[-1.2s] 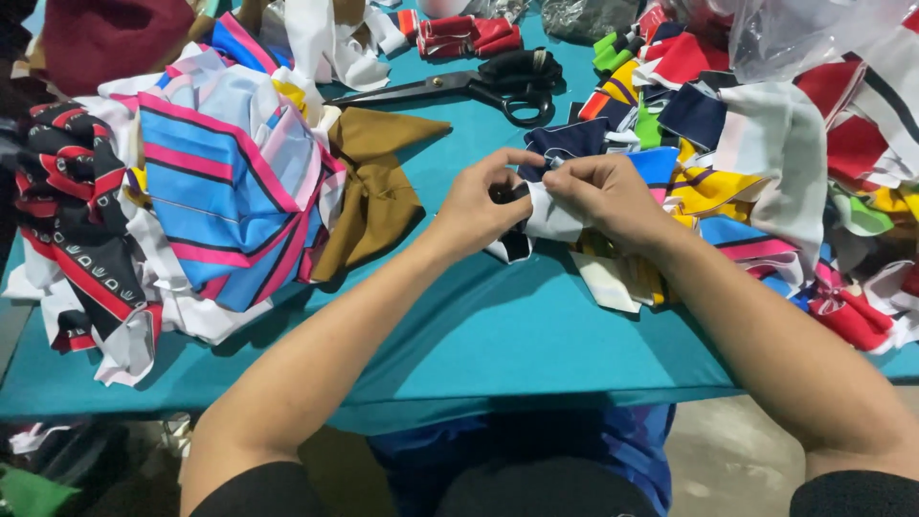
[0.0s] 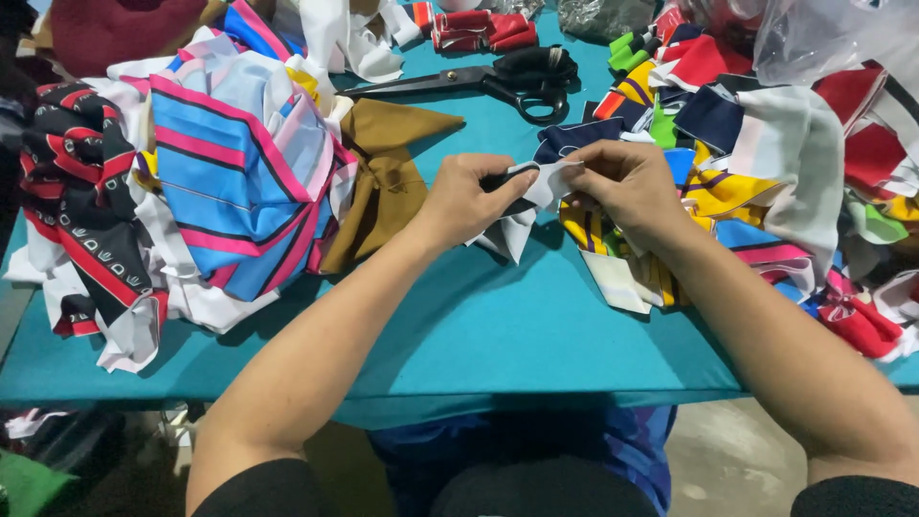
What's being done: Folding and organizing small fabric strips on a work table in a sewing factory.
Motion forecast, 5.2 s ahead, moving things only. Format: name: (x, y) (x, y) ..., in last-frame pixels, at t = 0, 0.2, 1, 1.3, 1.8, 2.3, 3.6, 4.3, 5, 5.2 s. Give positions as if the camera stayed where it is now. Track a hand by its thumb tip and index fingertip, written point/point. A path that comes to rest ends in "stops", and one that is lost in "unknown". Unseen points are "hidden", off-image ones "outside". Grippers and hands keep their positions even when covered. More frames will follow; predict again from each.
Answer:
black fabric strip with white edges: (517, 213) (528, 199) (523, 215) (526, 217) (541, 185) (547, 208) (556, 188) (560, 204) (560, 201) (556, 212)
left hand: (527, 171)/(524, 187) (524, 168)/(533, 161) (550, 186)/(549, 187) (548, 190)/(543, 179) (539, 188)/(532, 184) (442, 216)/(435, 222) (434, 195)/(426, 179) (439, 232)/(442, 216) (441, 241)/(433, 225) (441, 241)/(434, 225)
right hand: (562, 171)/(560, 162) (571, 159)/(571, 152) (561, 174)/(554, 172) (564, 175)/(555, 185) (627, 132)/(622, 139) (677, 184)/(674, 190) (690, 163)/(693, 163) (697, 162)/(696, 160) (691, 157)/(698, 151) (680, 168)/(683, 167)

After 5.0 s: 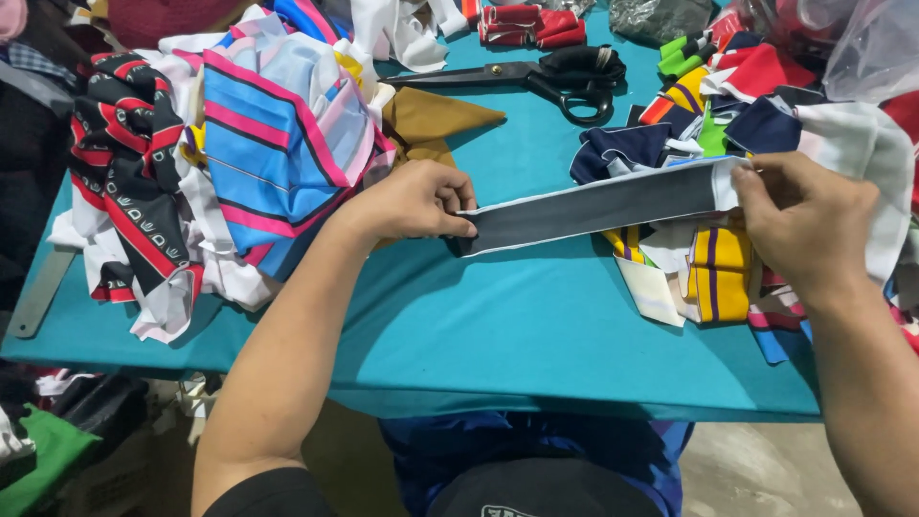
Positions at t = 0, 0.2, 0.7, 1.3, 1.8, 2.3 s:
black fabric strip with white edges: (597, 207) (592, 217) (604, 219) (622, 213) (639, 207) (657, 208)
left hand: (474, 237)/(466, 221) (473, 238)/(467, 221) (485, 248)/(482, 221) (664, 286)/(686, 222) (599, 301)/(616, 224) (528, 242)/(537, 227)
right hand: (738, 171)/(745, 166) (725, 182)/(728, 180) (731, 185)/(732, 184) (734, 182)/(735, 186) (764, 160)/(767, 166) (761, 156)/(769, 158)

